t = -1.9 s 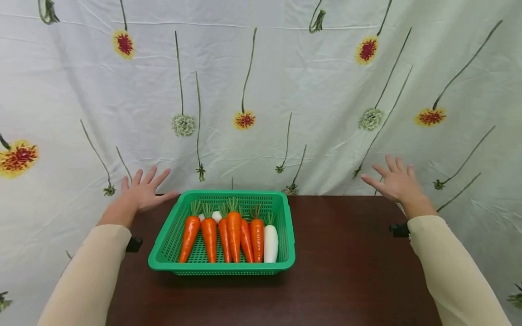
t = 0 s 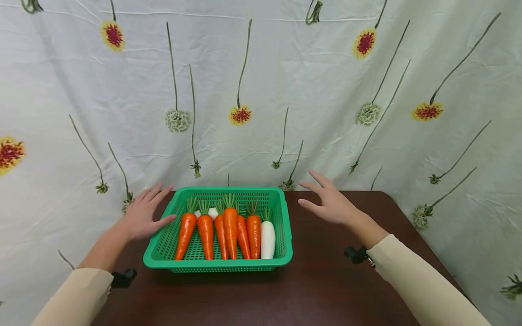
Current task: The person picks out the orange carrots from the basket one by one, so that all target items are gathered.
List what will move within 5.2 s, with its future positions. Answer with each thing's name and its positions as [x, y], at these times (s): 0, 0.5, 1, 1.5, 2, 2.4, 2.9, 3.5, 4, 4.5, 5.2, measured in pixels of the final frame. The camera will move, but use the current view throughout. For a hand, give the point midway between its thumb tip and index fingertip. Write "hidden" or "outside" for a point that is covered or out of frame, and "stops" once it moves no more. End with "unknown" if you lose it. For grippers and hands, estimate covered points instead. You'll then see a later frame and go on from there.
left hand: [165, 201] [161, 204] [158, 207] [156, 210] [154, 212] stops
right hand: [289, 193] [270, 203] [254, 207] [243, 206] [236, 203] [235, 206] [237, 213] [238, 217] stops

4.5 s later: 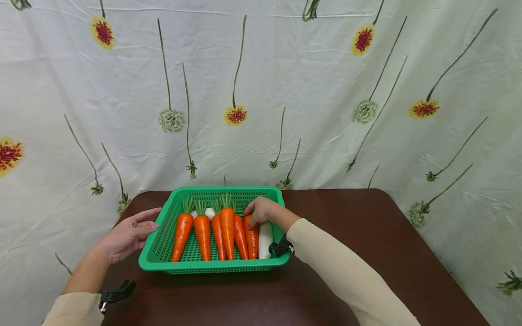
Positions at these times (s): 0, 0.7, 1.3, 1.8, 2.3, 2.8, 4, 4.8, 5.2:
orange carrot: [252, 235] [252, 235] [253, 235] [254, 233] [256, 227] [259, 222] [293, 214] [302, 227] [304, 236]
right hand: [235, 222] [234, 221] [235, 222] [236, 218] [238, 210] [243, 201] [280, 193] [291, 209] [290, 218]

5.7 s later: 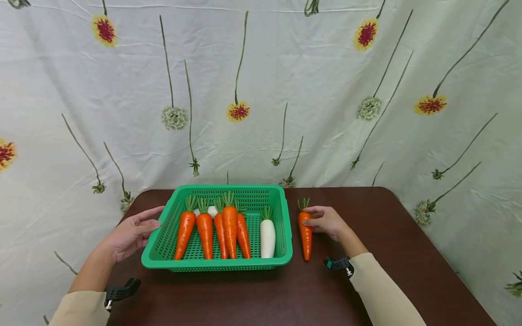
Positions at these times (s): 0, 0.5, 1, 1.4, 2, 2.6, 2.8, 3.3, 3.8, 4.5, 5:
right hand: [292, 217] [293, 216] [294, 216] [294, 217] [294, 217] [295, 211] [293, 206] [282, 200] [262, 197] [238, 196] [226, 201]

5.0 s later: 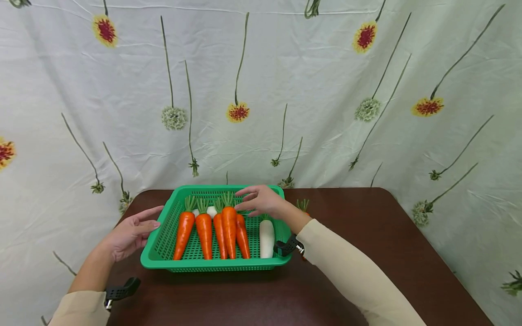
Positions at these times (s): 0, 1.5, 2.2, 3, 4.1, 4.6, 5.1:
orange carrot: [229, 230] [229, 231] [230, 229] [232, 225] [249, 216] [267, 210] [283, 208]
right hand: [226, 202] [214, 215] [215, 214] [219, 207] [235, 196] [254, 190] [272, 189]

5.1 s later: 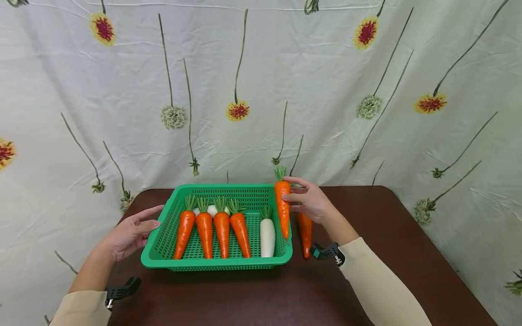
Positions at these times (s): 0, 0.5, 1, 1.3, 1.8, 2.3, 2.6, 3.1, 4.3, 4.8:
orange carrot: [284, 207] [301, 210] [311, 220] [315, 224] [319, 228] stops
right hand: [272, 188] [291, 191] [301, 200] [306, 205] [309, 211] [308, 214] [308, 215] [309, 215] [305, 208] [293, 206]

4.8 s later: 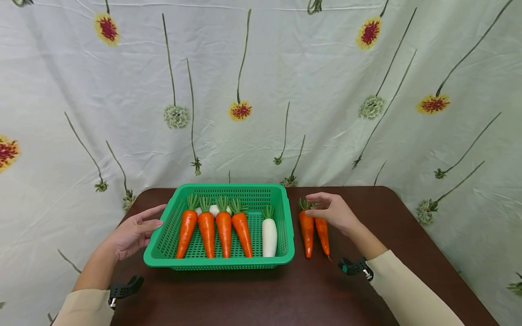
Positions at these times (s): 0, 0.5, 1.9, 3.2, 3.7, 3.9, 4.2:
right hand: [295, 205] [278, 202] [231, 210] [226, 218] stops

